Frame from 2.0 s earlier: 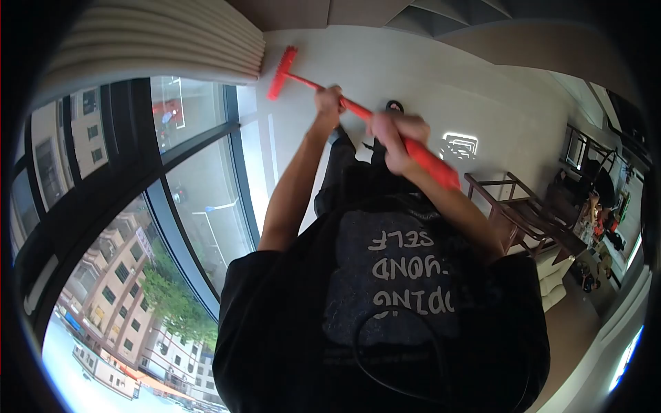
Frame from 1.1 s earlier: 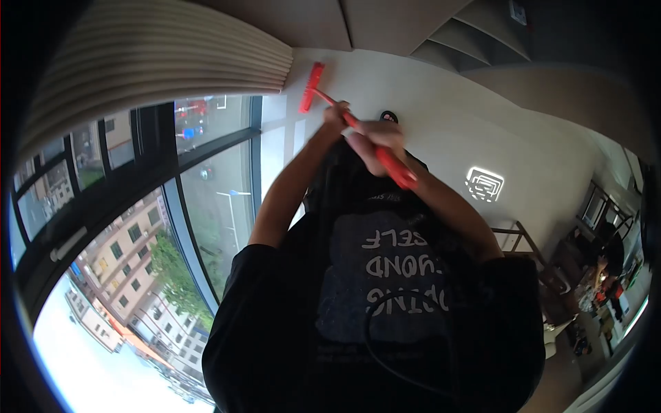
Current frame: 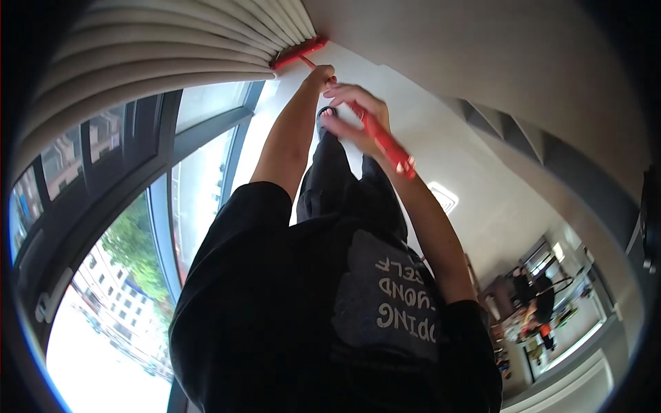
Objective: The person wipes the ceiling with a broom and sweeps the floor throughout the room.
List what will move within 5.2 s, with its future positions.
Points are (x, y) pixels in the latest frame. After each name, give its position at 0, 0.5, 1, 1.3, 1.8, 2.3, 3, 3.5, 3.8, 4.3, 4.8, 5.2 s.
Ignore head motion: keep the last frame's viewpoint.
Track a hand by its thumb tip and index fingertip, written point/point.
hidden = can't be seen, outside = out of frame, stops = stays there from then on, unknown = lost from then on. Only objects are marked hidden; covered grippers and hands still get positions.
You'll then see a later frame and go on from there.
red broom: (354, 106) (376, 162) (351, 105) (371, 141) (369, 128) (379, 157) (375, 159) (371, 199) (355, 159) (374, 175) (369, 150) (375, 176)
left hand: (333, 73)/(335, 74) (372, 137)/(370, 137) (341, 81)/(342, 84) (362, 123)/(364, 124) (357, 97)/(359, 96) (370, 129)/(371, 130) (359, 109)/(358, 113) (369, 130)/(367, 133) (354, 109)/(350, 111) (364, 135)/(365, 135) (362, 121)/(363, 121) (361, 141)/(362, 143)
right hand: (329, 120)/(341, 111) (383, 198)/(387, 202) (363, 122)/(364, 129) (384, 164)/(381, 167) (387, 164)/(383, 163) (392, 188)/(396, 195) (379, 163)/(379, 159) (383, 205)/(393, 212) (365, 165)/(375, 172) (385, 219)/(393, 226) (380, 179)/(387, 187) (387, 217)/(397, 224)

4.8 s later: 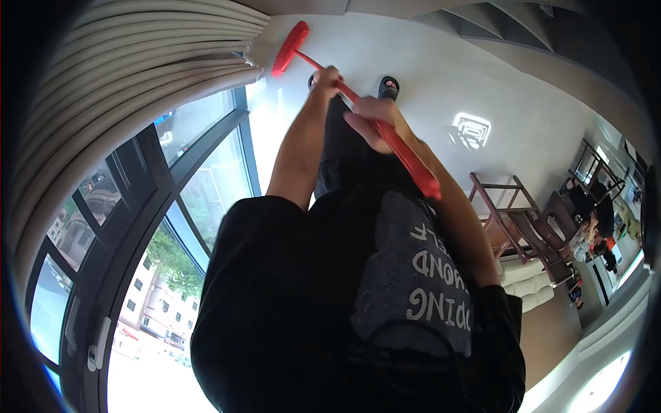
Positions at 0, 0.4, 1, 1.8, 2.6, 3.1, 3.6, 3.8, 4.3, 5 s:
red broom: (349, 94) (361, 116) (363, 99) (344, 86) (301, 67) (358, 99) (316, 64) (371, 97) (335, 79) (423, 136)
left hand: (338, 71)/(339, 70) (342, 89)/(345, 91) (349, 79)/(350, 81) (336, 68)/(337, 69) (294, 56)/(296, 56) (345, 76)/(346, 77) (310, 44)/(308, 48) (359, 73)/(359, 75) (318, 44)/(317, 53) (401, 113)/(400, 114)
right hand: (356, 116)/(368, 121) (375, 153)/(390, 158) (374, 124)/(376, 125) (341, 102)/(348, 107) (289, 74)/(303, 80) (362, 126)/(383, 130) (322, 83)/(335, 86) (382, 125)/(397, 129) (348, 112)/(368, 114) (454, 178)/(465, 183)

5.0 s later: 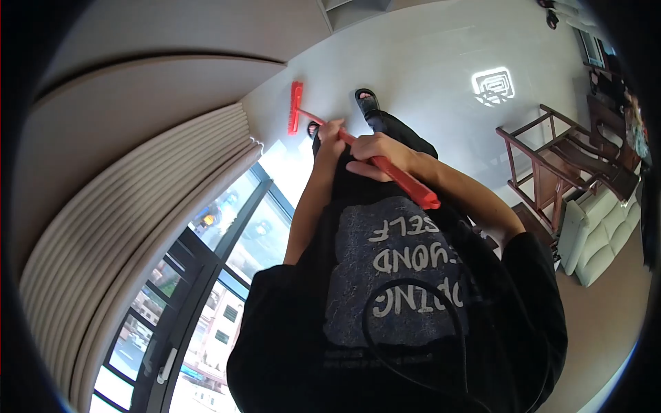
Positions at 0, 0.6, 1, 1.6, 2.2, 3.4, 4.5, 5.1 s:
red broom: (347, 138) (306, 126) (367, 118) (397, 110) (427, 115) (473, 81) (531, 65) (538, 116)
left hand: (344, 125)/(342, 128) (311, 109)/(308, 113) (367, 104)/(363, 109) (380, 90)/(379, 94) (410, 93)/(406, 95) (442, 68)/(439, 72) (511, 55)/(507, 55) (515, 102)/(514, 104)
right hand: (357, 164)/(374, 161) (308, 154)/(315, 149) (376, 142)/(394, 140) (422, 126)/(436, 126) (442, 122)/(449, 121) (521, 113)/(518, 112) (552, 81)/(558, 93) (564, 135)/(564, 146)

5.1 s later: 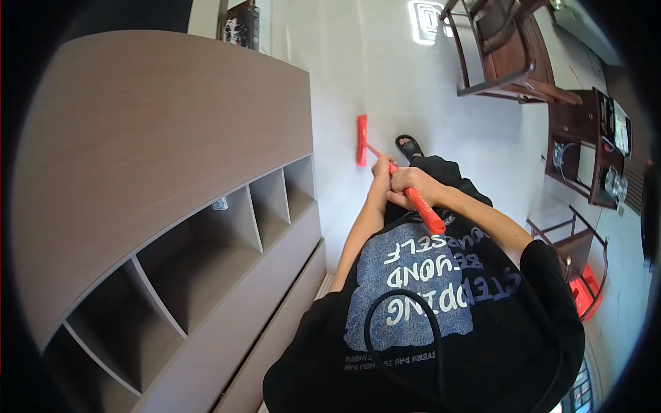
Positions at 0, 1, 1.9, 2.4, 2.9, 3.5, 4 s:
red broom: (393, 169) (365, 160) (355, 120) (368, 145) (350, 95) (345, 138) (337, 123)
left hand: (391, 156)/(392, 159) (369, 144)/(365, 145) (358, 107)/(357, 107) (373, 136)/(371, 137) (355, 91)/(356, 92) (360, 125)/(351, 129) (346, 115)/(342, 115)
right hand: (393, 199)/(409, 197) (357, 177)/(371, 182) (338, 138)/(354, 141) (354, 162)/(371, 170) (342, 93)/(348, 103) (329, 161)/(343, 164) (316, 149)/(337, 149)

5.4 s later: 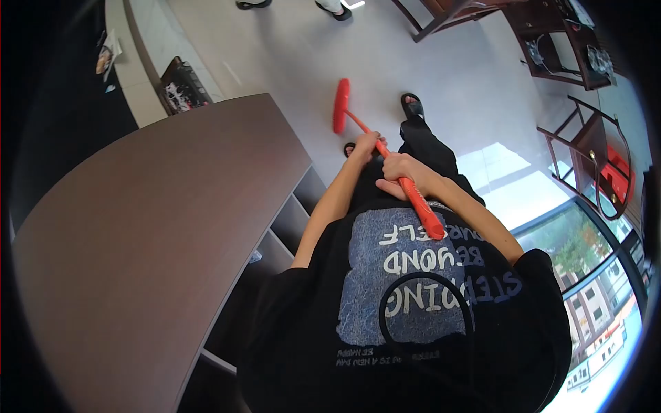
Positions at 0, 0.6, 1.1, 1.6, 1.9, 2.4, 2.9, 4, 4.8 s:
red broom: (382, 149) (394, 100) (404, 167) (480, 151) (538, 166) (504, 108) outside outside hidden
left hand: (379, 134)/(380, 136) (385, 86)/(384, 89) (401, 146)/(400, 146) (474, 142)/(469, 137) (445, 131)/(441, 118) (477, 119)/(477, 103) (310, 56)/(303, 56) outside outside
right hand: (383, 186)/(402, 184) (405, 140)/(425, 143) (398, 202)/(409, 212) (469, 172)/(471, 184) (524, 166)/(523, 178) (520, 111)/(520, 129) (383, 2)/(416, 20) unknown

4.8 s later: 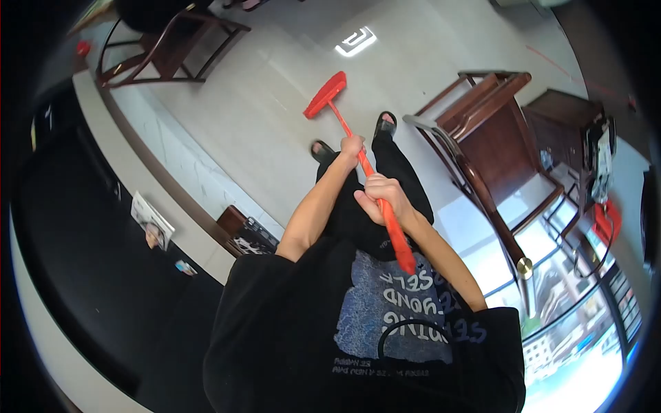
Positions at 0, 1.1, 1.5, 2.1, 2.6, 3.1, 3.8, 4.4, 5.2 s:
red broom: (366, 165) (344, 147) (256, 125) (308, 151) (245, 132) (301, 167) (259, 152) (224, 170) (232, 204)
left hand: (362, 138)/(361, 140) (354, 125)/(356, 125) (275, 98)/(275, 100) (311, 127)/(312, 125) (251, 113)/(254, 112) (303, 140)/(304, 141) (273, 132)/(272, 134) (235, 149)/(230, 151) (243, 181)/(240, 179)
right hand: (360, 191)/(378, 197) (310, 168)/(331, 180) (218, 170)/(236, 167) (277, 176)/(291, 183) (216, 158)/(229, 158) (276, 199)/(290, 203) (233, 183)/(246, 182) (209, 206)/(221, 198) (221, 248)/(227, 235)

